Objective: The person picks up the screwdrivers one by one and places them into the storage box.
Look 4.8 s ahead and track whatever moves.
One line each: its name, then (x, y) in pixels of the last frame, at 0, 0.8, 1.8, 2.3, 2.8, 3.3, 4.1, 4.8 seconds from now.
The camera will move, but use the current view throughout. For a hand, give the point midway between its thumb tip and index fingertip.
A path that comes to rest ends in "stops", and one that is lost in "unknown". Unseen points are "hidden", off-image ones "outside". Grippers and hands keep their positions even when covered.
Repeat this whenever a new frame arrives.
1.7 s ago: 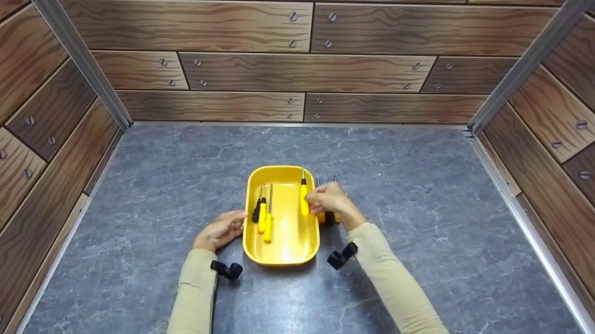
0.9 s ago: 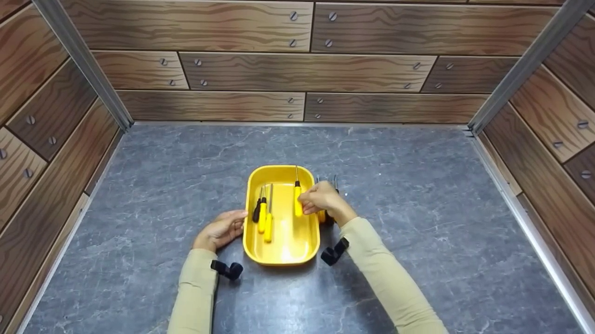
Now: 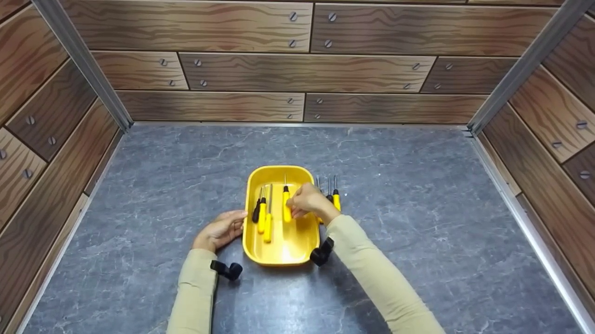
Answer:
yellow screwdriver with black collar: (286, 200) (279, 203) (274, 209) stops
right hand: (297, 210) (294, 211) (287, 215) (286, 219) (287, 216) (285, 215) (286, 217) (293, 213)

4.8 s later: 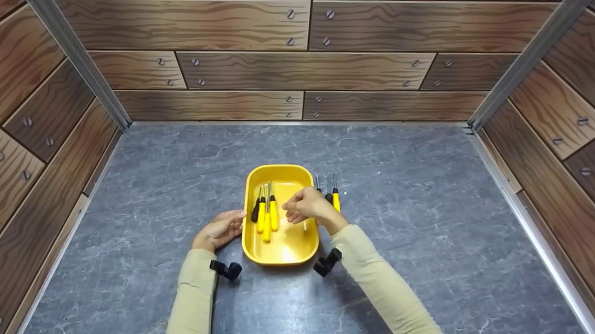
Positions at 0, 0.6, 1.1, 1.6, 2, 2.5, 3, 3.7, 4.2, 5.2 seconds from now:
right hand: (292, 212) (305, 208) (312, 207) (315, 205) (320, 204) (324, 204) (329, 205) (337, 208) (342, 210) (347, 209)

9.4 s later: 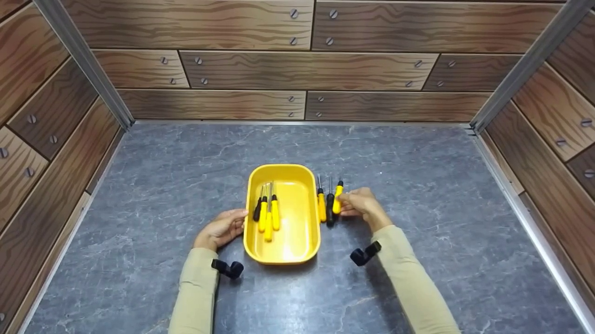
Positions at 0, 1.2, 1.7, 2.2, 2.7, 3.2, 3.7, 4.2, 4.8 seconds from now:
yellow screwdriver with black collar: (338, 194) (330, 191) (323, 191) (315, 192) (310, 197) (307, 198) (303, 200) (299, 202) (295, 201)
right hand: (345, 204) (336, 201) (330, 201) (324, 204) (318, 208) (315, 211) (312, 212) (307, 215) (305, 213)

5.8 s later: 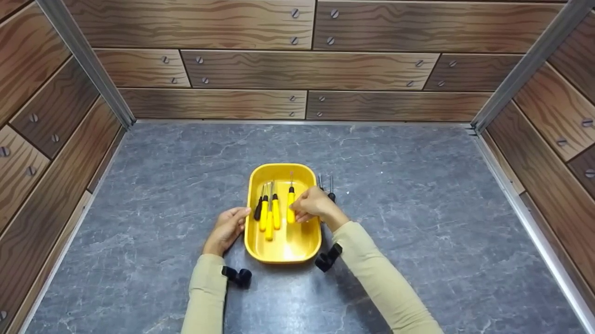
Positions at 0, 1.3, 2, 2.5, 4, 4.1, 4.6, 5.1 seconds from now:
right hand: (300, 213) (295, 215) (293, 215) (294, 215) (295, 212) (296, 211) (304, 208) (312, 206)

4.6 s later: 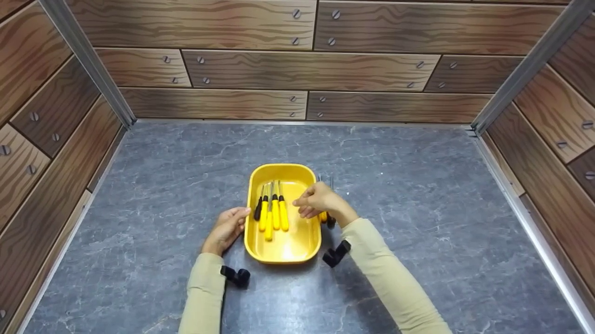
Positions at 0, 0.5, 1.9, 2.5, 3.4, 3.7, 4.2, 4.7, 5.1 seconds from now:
right hand: (304, 208) (312, 206) (326, 206) (335, 208) (342, 211) stops

